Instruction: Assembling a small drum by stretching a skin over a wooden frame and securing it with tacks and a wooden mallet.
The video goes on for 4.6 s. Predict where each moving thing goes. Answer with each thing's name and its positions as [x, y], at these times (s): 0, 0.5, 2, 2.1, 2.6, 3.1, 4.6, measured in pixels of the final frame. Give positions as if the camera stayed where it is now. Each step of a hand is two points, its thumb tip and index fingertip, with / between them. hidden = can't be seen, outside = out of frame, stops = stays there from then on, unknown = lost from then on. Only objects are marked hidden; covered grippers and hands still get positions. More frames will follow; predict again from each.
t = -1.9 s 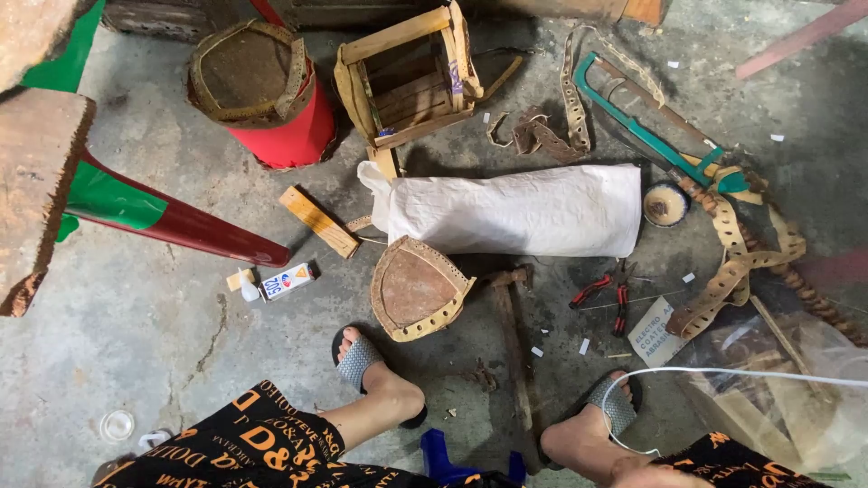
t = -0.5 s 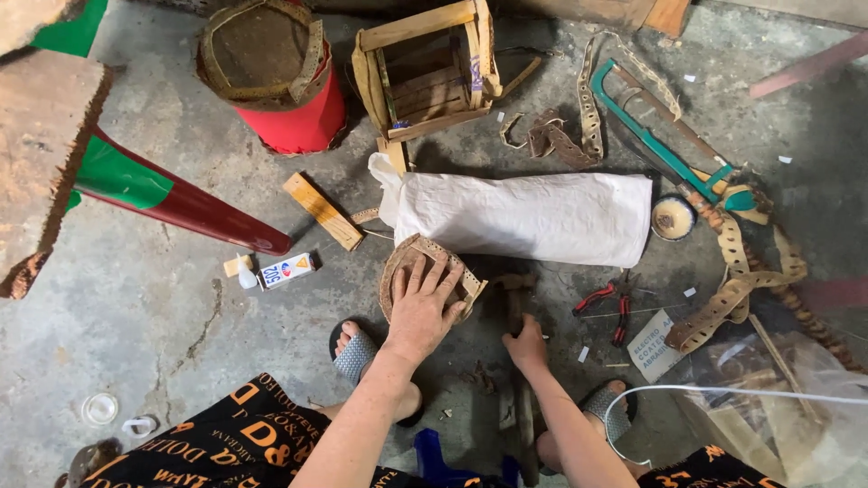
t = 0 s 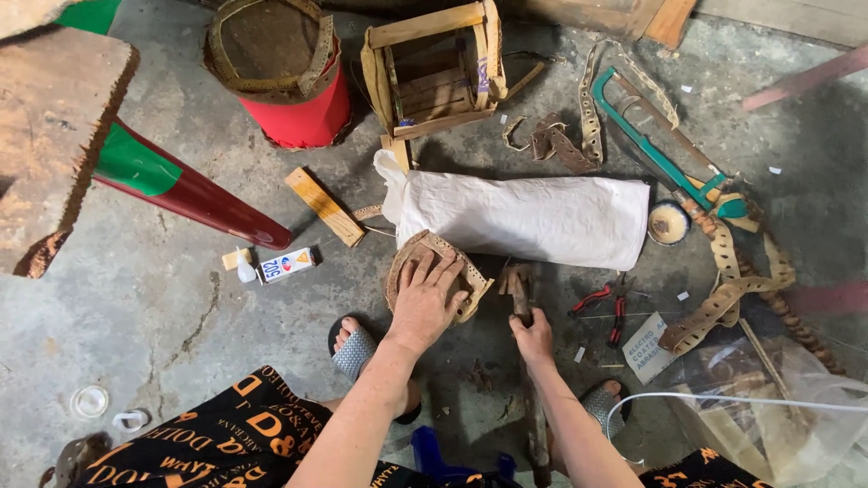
wooden-handled claw hammer: [529, 363] [527, 363] [528, 347] [530, 350] [525, 332] [507, 298] [552, 310]
left hand: [466, 294]/[461, 263] [458, 268]/[452, 253] [458, 257]/[451, 257] stops
right hand: [513, 317]/[523, 312] [509, 313]/[517, 312] [508, 287]/[507, 283] [523, 282]/[510, 277] [526, 267]/[527, 269] [496, 268]/[518, 248] [512, 273]/[532, 257]

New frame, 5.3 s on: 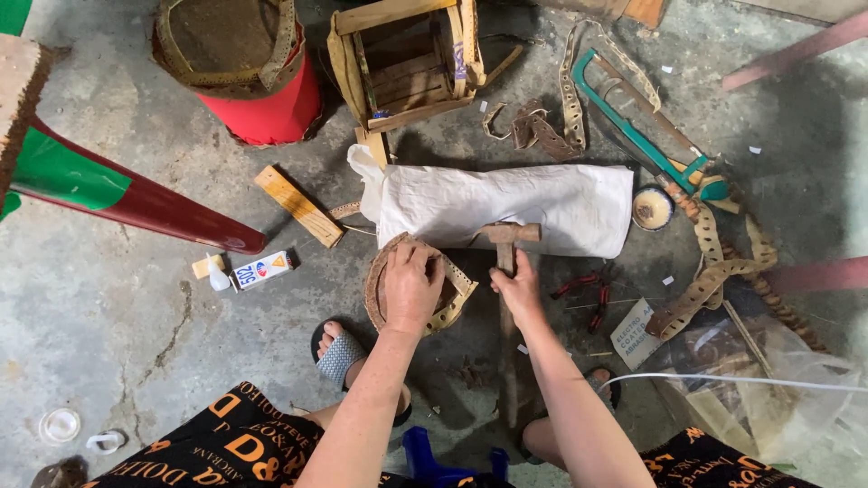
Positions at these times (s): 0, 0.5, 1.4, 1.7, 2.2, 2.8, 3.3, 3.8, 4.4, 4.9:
wooden-handled claw hammer: [507, 323] [487, 298] [488, 322] [488, 322] [487, 331] [505, 344] [511, 354] [503, 357] [493, 353] [487, 352]
right hand: [491, 268]/[500, 254] [487, 255]/[495, 254] [511, 229]/[505, 237] [566, 202]/[549, 207] [487, 283]/[525, 271] [505, 303]/[518, 281] [486, 292]/[493, 257] [472, 301]/[482, 275] [465, 296]/[477, 277] [465, 294]/[479, 267]

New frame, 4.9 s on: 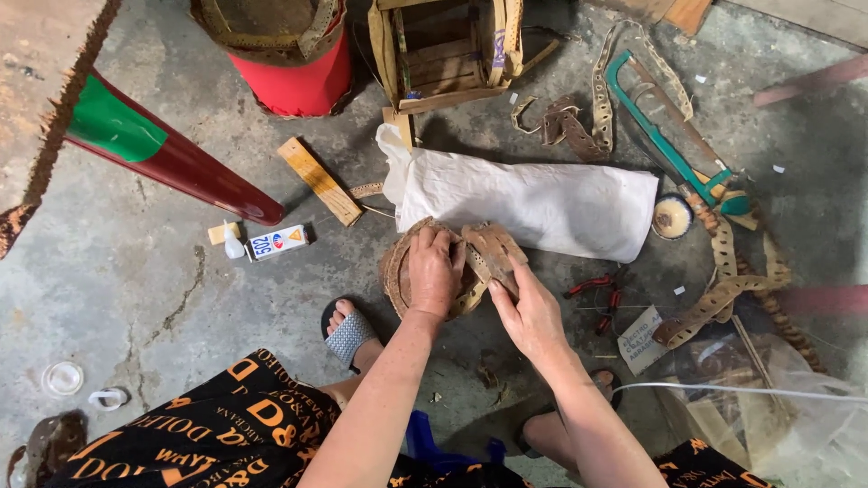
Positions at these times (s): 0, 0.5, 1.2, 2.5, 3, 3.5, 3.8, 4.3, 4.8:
wooden-handled claw hammer: [529, 339] [525, 338] [529, 342] [525, 342] [526, 341] [522, 350] [535, 358] [532, 358] [519, 365]
left hand: [461, 249]/[453, 244] [463, 250]/[453, 246] [462, 250]/[456, 247] [468, 261]/[456, 247] [470, 267]/[452, 247] stops

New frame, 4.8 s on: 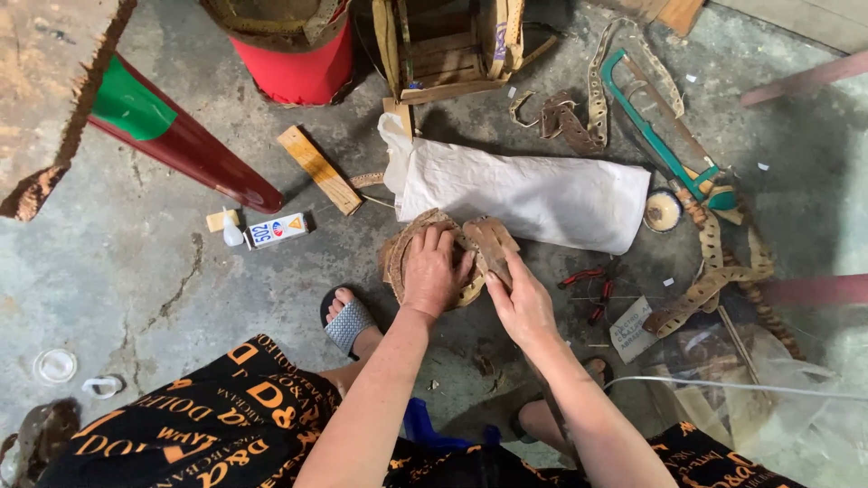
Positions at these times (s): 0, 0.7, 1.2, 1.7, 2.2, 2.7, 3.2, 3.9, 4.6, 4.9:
right hand: [487, 279]/[503, 247] [486, 276]/[503, 240] [487, 281]/[501, 254] [486, 280]/[502, 256] [505, 254]/[513, 235] [503, 247]/[505, 230] [495, 259]/[501, 237] [501, 264]/[501, 243] [491, 271]/[499, 247] [481, 271]/[493, 252]

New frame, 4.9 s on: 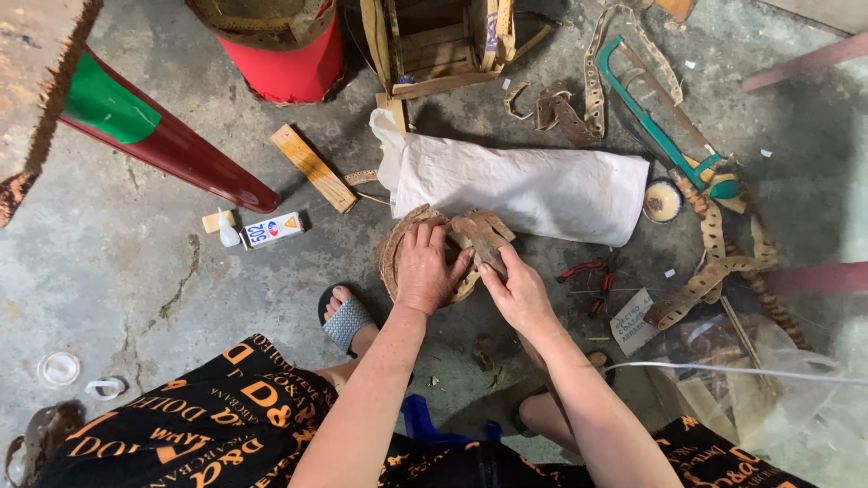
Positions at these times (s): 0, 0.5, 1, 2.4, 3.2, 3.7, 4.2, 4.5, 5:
left hand: [467, 255]/[448, 231] [469, 256]/[448, 232] [468, 256]/[448, 231] [467, 257]/[448, 231] [463, 259]/[450, 235] [461, 275]/[461, 247] stops
right hand: [477, 267]/[489, 247] [509, 255]/[513, 230] [495, 257]/[494, 236] [493, 262]/[494, 239] [486, 262]/[495, 239] [489, 264]/[494, 240] [496, 262]/[507, 237] [492, 260]/[496, 239] [492, 259]/[497, 236]

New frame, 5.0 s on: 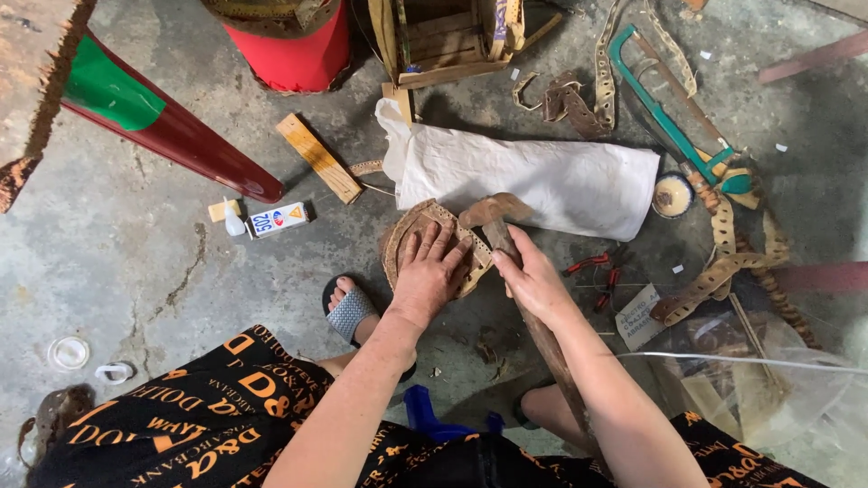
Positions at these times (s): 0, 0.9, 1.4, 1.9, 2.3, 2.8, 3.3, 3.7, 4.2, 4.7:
right hand: [495, 253]/[500, 230] [480, 273]/[493, 243] [475, 270]/[491, 263] [486, 275]/[497, 245] [491, 282]/[505, 256] [478, 264]/[492, 241] [489, 274]/[497, 252] [494, 282]/[506, 255] [483, 262]/[495, 241] [489, 277]/[505, 247]

